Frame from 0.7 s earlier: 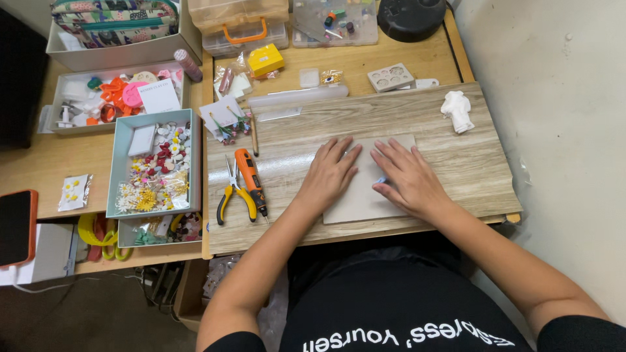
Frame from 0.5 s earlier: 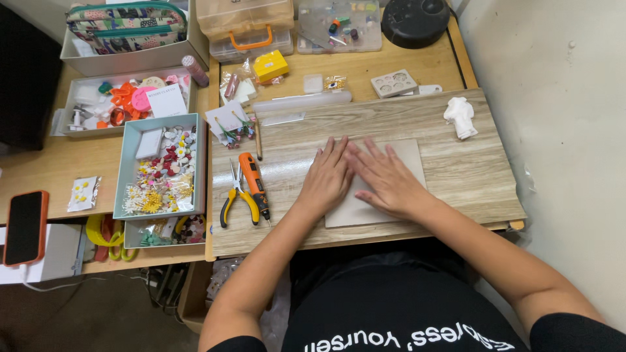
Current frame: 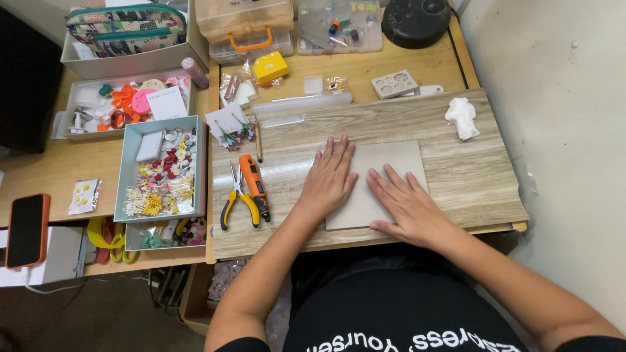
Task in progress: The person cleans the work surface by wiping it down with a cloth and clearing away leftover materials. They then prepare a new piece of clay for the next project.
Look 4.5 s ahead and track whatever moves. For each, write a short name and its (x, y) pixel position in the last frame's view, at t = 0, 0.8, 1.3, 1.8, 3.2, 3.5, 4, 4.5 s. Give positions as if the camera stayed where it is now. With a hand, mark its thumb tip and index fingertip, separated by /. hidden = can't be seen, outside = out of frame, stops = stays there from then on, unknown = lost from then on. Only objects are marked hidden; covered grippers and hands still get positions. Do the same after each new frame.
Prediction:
left hand: (356, 180)/(353, 150) (352, 178)/(354, 151) (348, 177)/(352, 155) stops
right hand: (371, 232)/(367, 186) (372, 246)/(371, 191) (330, 195)/(334, 138) (358, 228)/(360, 173) (341, 205)/(344, 157) (353, 218)/(355, 172) (329, 186)/(328, 138) (334, 180)/(338, 137)

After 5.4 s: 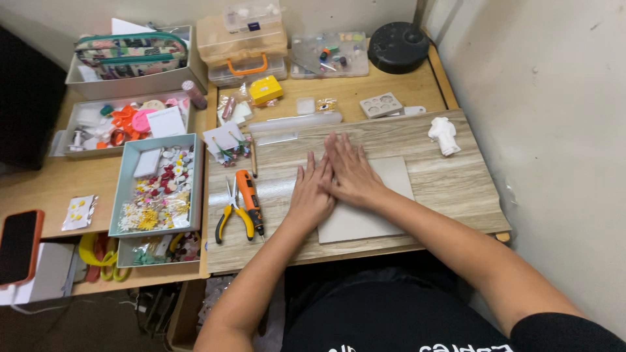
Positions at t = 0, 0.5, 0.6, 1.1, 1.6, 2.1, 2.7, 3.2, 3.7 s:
small piece of blue clay: hidden hidden hidden (383, 187) (379, 182) (371, 213) (364, 204) (359, 197) (360, 196)
left hand: (338, 188)/(334, 163) (337, 188)/(335, 161) (337, 187)/(336, 161) (335, 188)/(335, 163) (330, 184)/(331, 165) (332, 183)/(337, 166) (370, 202)/(374, 184) (362, 211)/(360, 204) (360, 198)/(354, 218)
right hand: (323, 187)/(328, 147) (345, 238)/(342, 191) (341, 232)/(339, 185) (324, 217)/(325, 170) (317, 214)/(314, 165) (372, 227)/(360, 209) (364, 196)/(360, 193) (361, 207)/(372, 201) (363, 191)/(376, 204)

